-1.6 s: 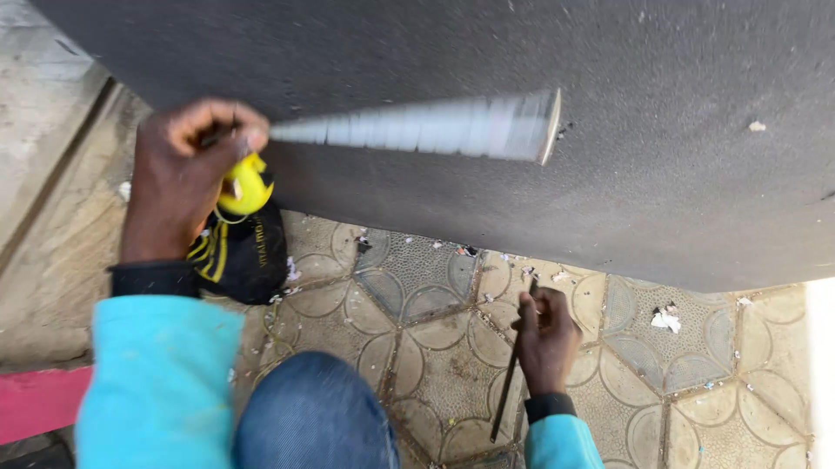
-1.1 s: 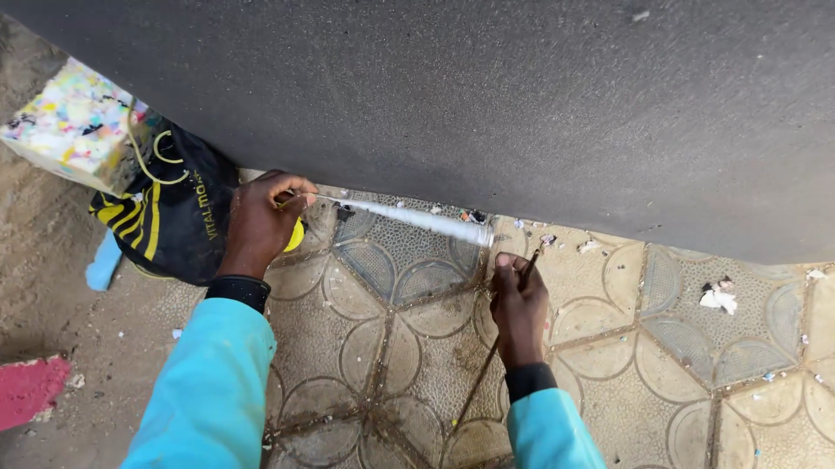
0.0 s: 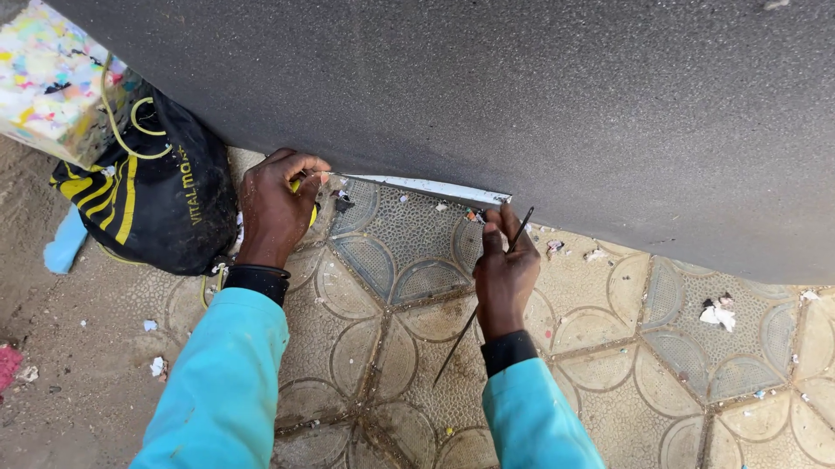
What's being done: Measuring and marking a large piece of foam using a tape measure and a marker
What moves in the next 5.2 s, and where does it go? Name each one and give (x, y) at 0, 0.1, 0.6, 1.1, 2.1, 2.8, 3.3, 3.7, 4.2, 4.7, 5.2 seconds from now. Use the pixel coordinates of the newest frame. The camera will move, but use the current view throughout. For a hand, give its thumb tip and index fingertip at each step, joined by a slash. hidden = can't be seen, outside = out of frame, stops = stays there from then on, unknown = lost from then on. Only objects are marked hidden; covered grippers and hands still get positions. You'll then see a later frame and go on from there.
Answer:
yellow tape measure: (307, 198) (307, 197) (273, 181) (286, 160) (285, 155) (258, 228) (207, 376) stops
thin dark metal blade: (479, 305) (477, 300) (477, 298) (471, 296) (356, 255) (373, 268) (403, 281) (351, 270) (340, 256) (349, 256) (369, 274)
left hand: (322, 175)/(326, 171) (321, 175)/(326, 170) (300, 172)/(296, 161) (308, 149)/(303, 157) (300, 152)/(300, 156) (260, 180)/(260, 178) (207, 350)/(206, 344) (205, 357)/(207, 357) stops
right hand: (491, 223)/(501, 206) (489, 220)/(500, 200) (481, 217)/(488, 196) (476, 219)/(490, 199) (342, 191)/(349, 202) (347, 192)/(356, 203) (363, 212)/(371, 217) (334, 175)/(340, 184) (330, 173)/(335, 182) (335, 169)/(341, 174) (338, 197)/(348, 208)

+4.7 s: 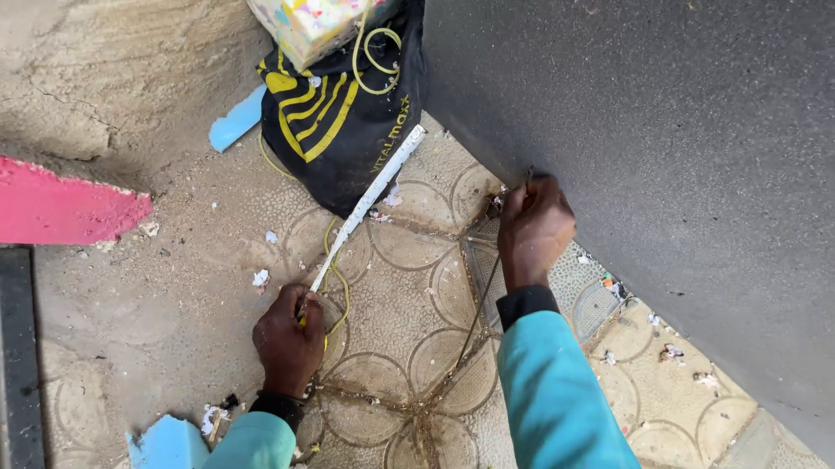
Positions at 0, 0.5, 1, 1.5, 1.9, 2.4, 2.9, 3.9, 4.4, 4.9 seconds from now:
yellow tape measure: (304, 317) (305, 318) (391, 336) hidden hidden hidden hidden outside outside outside
thin dark metal blade: (492, 276) (505, 304) outside hidden hidden hidden outside outside outside outside
right hand: (525, 189)/(525, 196) (513, 217)/(515, 231) outside unknown

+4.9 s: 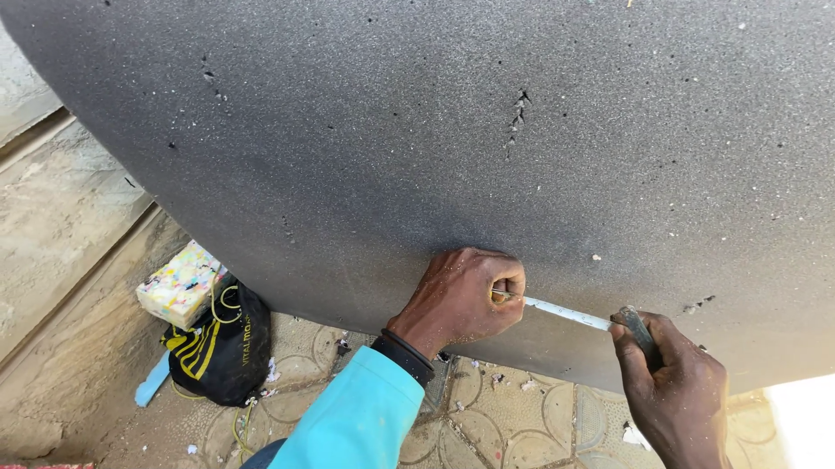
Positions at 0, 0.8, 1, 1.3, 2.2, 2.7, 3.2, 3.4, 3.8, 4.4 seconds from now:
thin dark metal blade: (643, 341) (644, 343) (643, 342) (642, 341) (641, 342) (639, 342) (649, 340) (652, 339) (650, 338) (676, 331)
right hand: (621, 333)/(625, 320) (619, 331)/(618, 329) (618, 332)/(616, 329) (616, 332)/(613, 331) (614, 333)/(613, 334) (612, 333)/(610, 335) (617, 330)/(621, 329) (620, 329)/(623, 328) (618, 329)/(623, 328) (649, 321)/(648, 316)

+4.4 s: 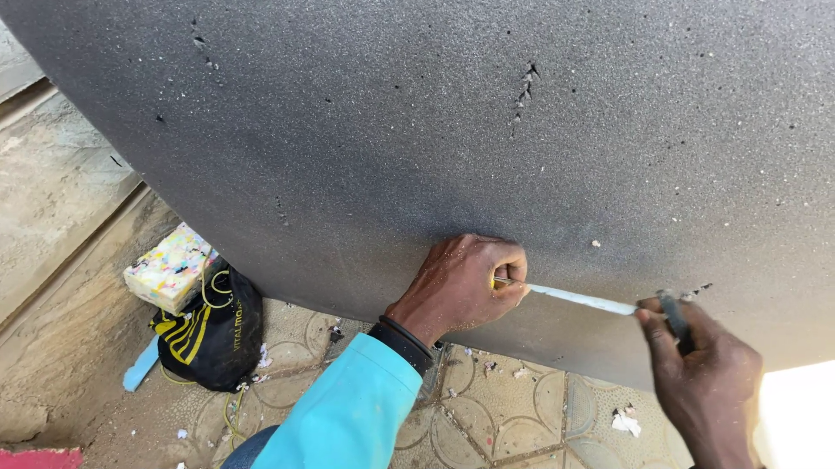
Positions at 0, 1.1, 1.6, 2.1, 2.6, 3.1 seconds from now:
yellow tape measure: (500, 279) outside outside outside outside outside
thin dark metal blade: (677, 323) hidden outside outside outside outside
left hand: (515, 287)/(506, 286) outside outside outside outside outside

